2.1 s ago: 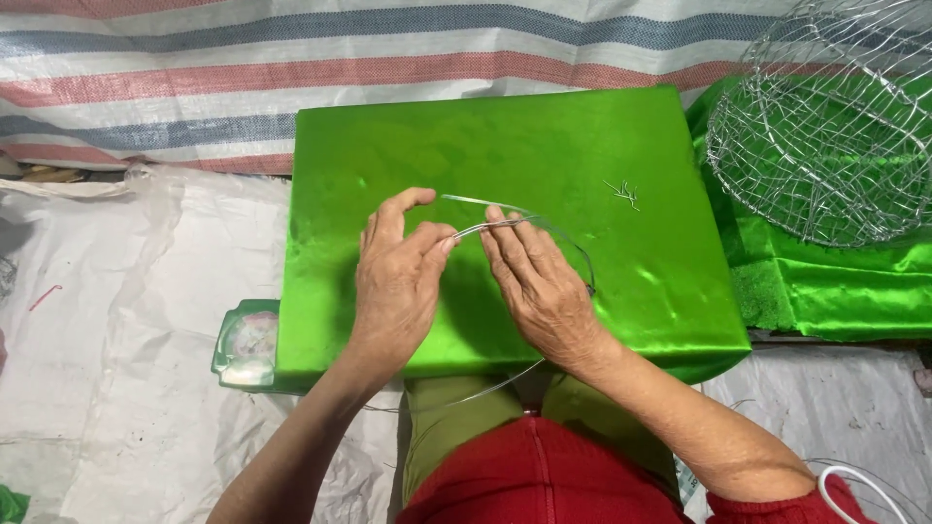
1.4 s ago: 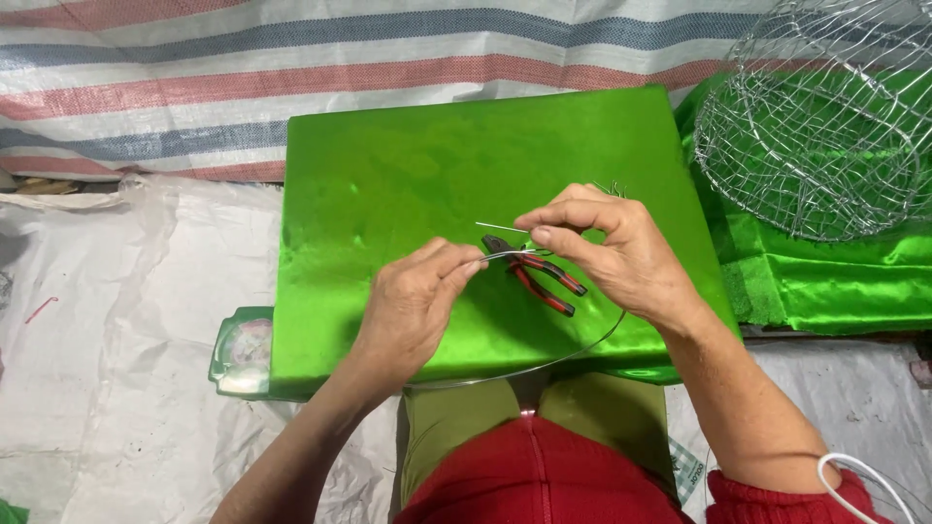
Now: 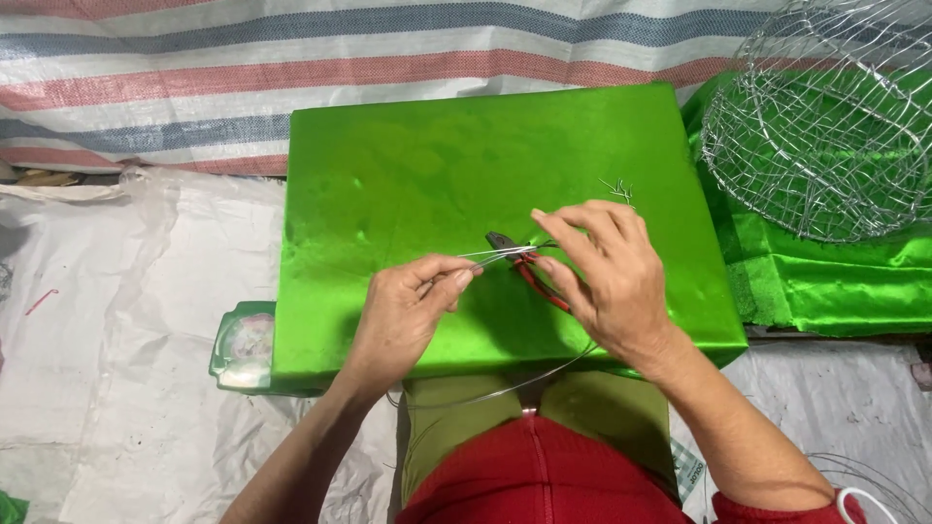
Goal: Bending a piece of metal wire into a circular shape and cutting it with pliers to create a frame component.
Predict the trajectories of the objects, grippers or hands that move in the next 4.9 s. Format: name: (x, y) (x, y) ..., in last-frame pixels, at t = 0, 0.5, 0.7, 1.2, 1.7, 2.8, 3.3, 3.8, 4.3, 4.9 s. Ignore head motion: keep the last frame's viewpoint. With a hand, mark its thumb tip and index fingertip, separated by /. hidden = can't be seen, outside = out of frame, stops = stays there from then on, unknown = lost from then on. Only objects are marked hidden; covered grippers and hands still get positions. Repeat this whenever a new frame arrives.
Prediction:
silver wire loop: (495, 326) (526, 336) (535, 296) (529, 220) (537, 268) (532, 224) (528, 223) (535, 223) (498, 161) (501, 205)
left hand: (460, 280)/(475, 274) (490, 276)/(509, 292) (448, 238)/(467, 246) (389, 236)/(413, 229) (409, 250)/(432, 265) (407, 251)/(431, 253) (392, 217)/(410, 203) (400, 225)/(414, 216) (369, 226)/(382, 216) (511, 316)/(509, 290)
right hand: (538, 259)/(534, 233) (525, 262)/(525, 276) (582, 210)/(580, 175) (660, 200)/(641, 185) (648, 205)/(636, 228) (658, 216)/(635, 207) (672, 208)/(638, 203) (678, 209)/(646, 211) (627, 215)/(586, 206) (593, 227)/(576, 233)

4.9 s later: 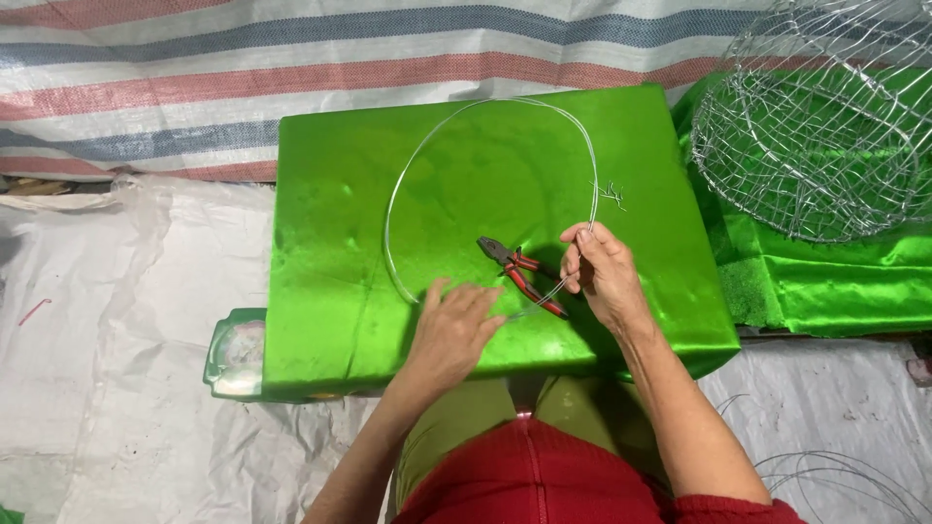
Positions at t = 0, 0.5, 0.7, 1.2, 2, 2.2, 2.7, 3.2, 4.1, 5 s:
silver wire loop: (492, 208) (485, 229) (484, 225) (478, 236) (467, 238) (462, 240) (458, 243) (429, 234) (417, 254) (419, 256)
red and black pliers: (520, 268) (520, 268) (520, 268) (520, 268) (520, 268) (520, 268) (520, 268) (518, 266) (567, 299) (546, 353)
left hand: (502, 321)/(501, 294) (517, 322)/(529, 319) (522, 316)/(534, 308) (522, 317)/(537, 290) (538, 318)/(547, 317) (538, 312)/(547, 313) (545, 312)/(550, 317) (502, 297)/(513, 302) (498, 292)/(515, 301) (503, 274)/(510, 279)
right hand: (584, 230)/(568, 235) (588, 253)/(578, 248) (570, 299)/(570, 297) (557, 302)/(559, 299) (551, 297)/(548, 297) (552, 294)/(542, 292) (548, 298)/(540, 296) (527, 301)/(535, 262) (588, 346)/(578, 316) (569, 390)/(554, 370)

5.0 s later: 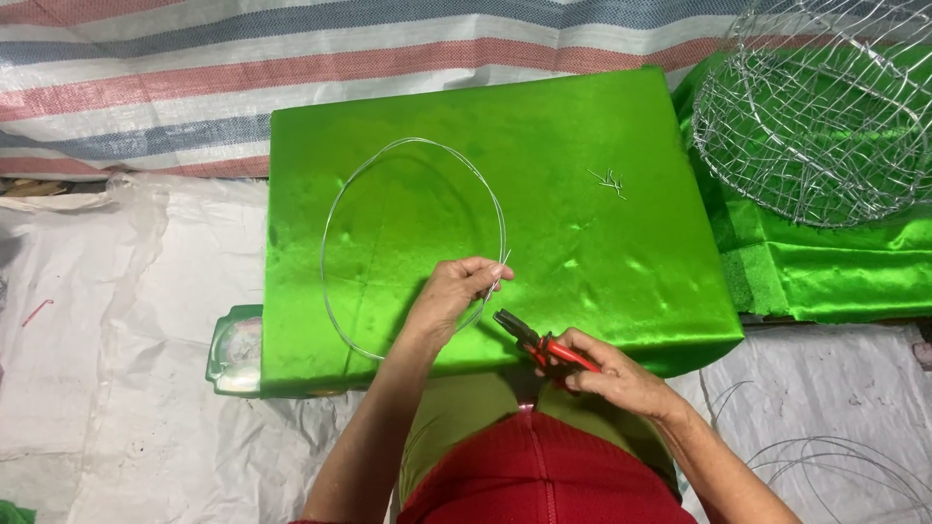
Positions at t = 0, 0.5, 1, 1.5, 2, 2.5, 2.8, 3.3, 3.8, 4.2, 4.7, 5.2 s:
silver wire loop: (414, 250) (416, 252) (426, 244) (450, 237) (452, 240) (445, 244) (436, 251) (433, 247) (436, 249) (440, 245) (448, 231) (452, 210)
red and black pliers: (545, 346) (554, 336) (562, 265) stops
left hand: (500, 268)/(507, 272) (498, 287)/(512, 273) (504, 307)/(508, 294) (510, 307)/(520, 299) (515, 308)/(520, 305) (512, 303)/(517, 306) (506, 299)/(509, 300) (510, 294)/(510, 293) (512, 301)/(512, 297) (512, 305)/(514, 305) (496, 314)/(503, 321) (476, 271)/(481, 279)
right hand: (568, 383)/(553, 362) (575, 371)/(562, 352) (579, 298)/(580, 277) (537, 278)/(526, 268) (536, 277)/(541, 276) (538, 278)/(535, 275) (531, 279)/(530, 276) (536, 274)/(537, 251) (524, 279)/(532, 257) (526, 277)/(528, 275) (520, 297)/(524, 273) (513, 280)/(509, 274)

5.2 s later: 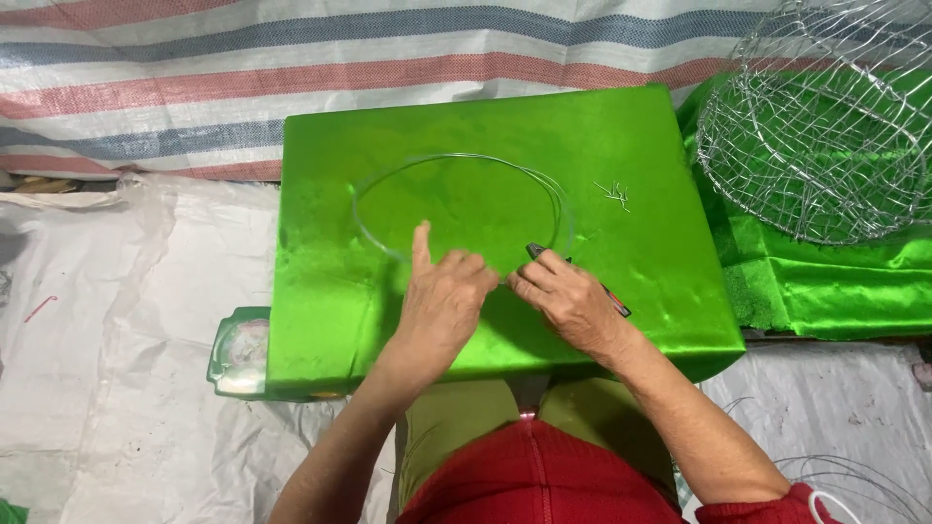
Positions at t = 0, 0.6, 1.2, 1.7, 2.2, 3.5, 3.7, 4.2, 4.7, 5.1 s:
silver wire loop: (463, 218) (469, 160) (453, 145) (448, 177) (477, 238) (461, 232) (455, 229) (459, 223) (469, 221) (449, 213)
red and black pliers: (565, 269) (565, 269) (563, 279) (583, 271) (625, 314) (580, 262) (607, 281) stops
left hand: (485, 278)/(490, 286) (512, 248)/(514, 235) (431, 238)/(445, 239) (466, 268)/(473, 268) (517, 315)/(526, 316) (516, 311)/(523, 313) (519, 300)/(526, 300) (521, 293)/(525, 288) (532, 295)/(542, 295) (546, 302)/(557, 306)
right hand: (521, 289)/(516, 283) (511, 256)/(509, 254) (560, 300)/(571, 264) (587, 286)/(587, 281) (613, 337)/(597, 310) (547, 281)/(562, 289) (551, 272)/(563, 283) (558, 257)/(548, 254) (565, 252)/(558, 255) (563, 248)/(555, 271)

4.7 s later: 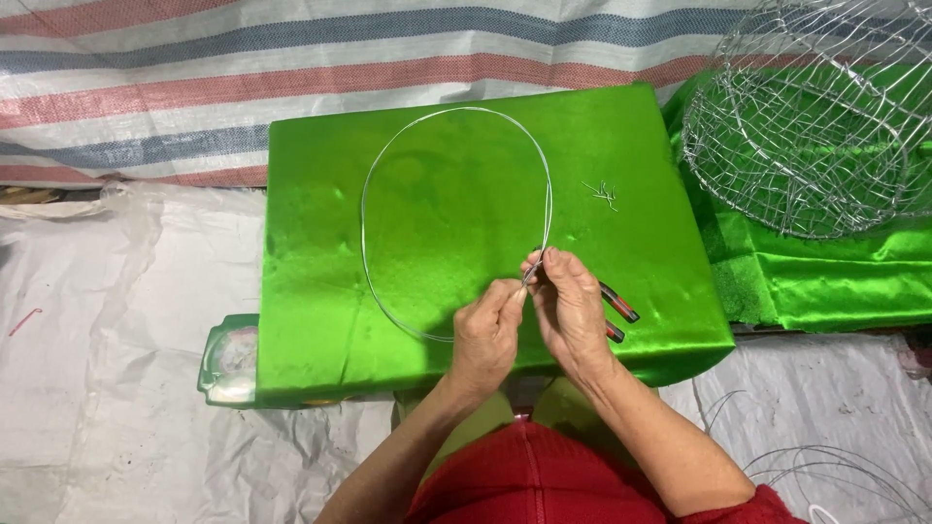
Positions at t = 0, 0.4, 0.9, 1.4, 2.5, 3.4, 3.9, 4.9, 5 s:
silver wire loop: (456, 224) (435, 216) (435, 224) (425, 211) (439, 226) (457, 241) (412, 228) (436, 196) (438, 195)
red and black pliers: (597, 295) (597, 295) (597, 295) (575, 275) (565, 311) (556, 310) (559, 350) (510, 356) (511, 353)
left hand: (521, 296)/(531, 296) (534, 303)/(546, 307) (500, 291)/(514, 263) (476, 283)/(489, 274) (486, 286)/(499, 290) (484, 297)/(498, 298) (453, 299)/(456, 308) (445, 331)/(441, 340) (446, 333)/(442, 340)
right hand: (553, 253)/(546, 256) (550, 249)/(542, 272) (559, 258)/(540, 247) (590, 305)/(590, 275) (569, 350)/(542, 300) (567, 347)/(535, 303) (577, 380)/(539, 344) (540, 376)/(504, 350) (539, 375)/(504, 348)

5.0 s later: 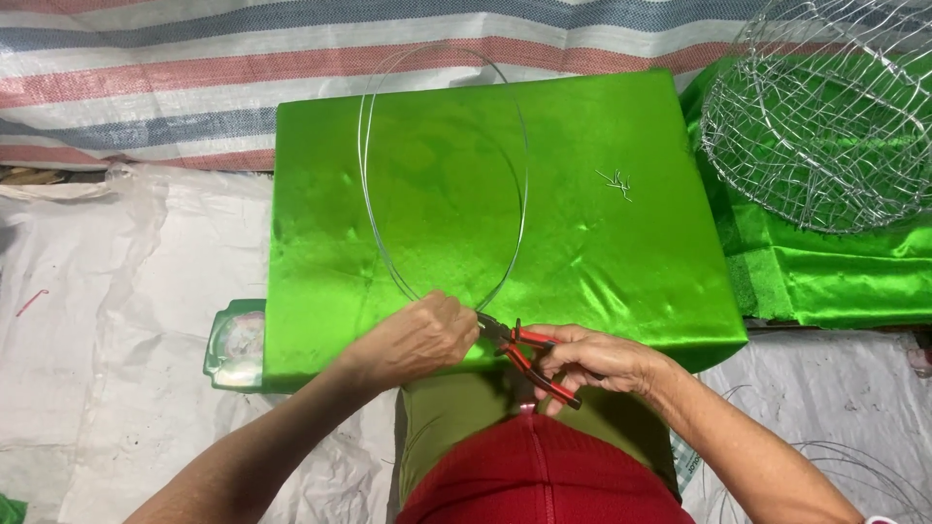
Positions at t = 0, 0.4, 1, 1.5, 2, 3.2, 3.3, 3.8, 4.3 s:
silver wire loop: (444, 182) (399, 161) (395, 236) (404, 238) (437, 216) (382, 211) (374, 224) (390, 231) (405, 227)
red and black pliers: (518, 345) (517, 326) (515, 321) (520, 314) (527, 301) (527, 338) (520, 339) (499, 318) (507, 314)
left hand: (450, 323)/(446, 330) (449, 300)/(452, 305) (450, 278)/(454, 277) (456, 284)/(464, 285) (466, 288)/(484, 298) (432, 309)/(428, 316) (433, 308)/(428, 319) (439, 282)/(453, 293) (459, 287)/(474, 306)
right hand: (543, 367)/(508, 339) (537, 363)/(512, 322) (533, 355)/(510, 308) (529, 348)/(513, 304) (534, 322)/(525, 288) (544, 363)/(515, 328) (532, 365)/(508, 332) (497, 349)/(480, 303) (509, 347)/(494, 301)

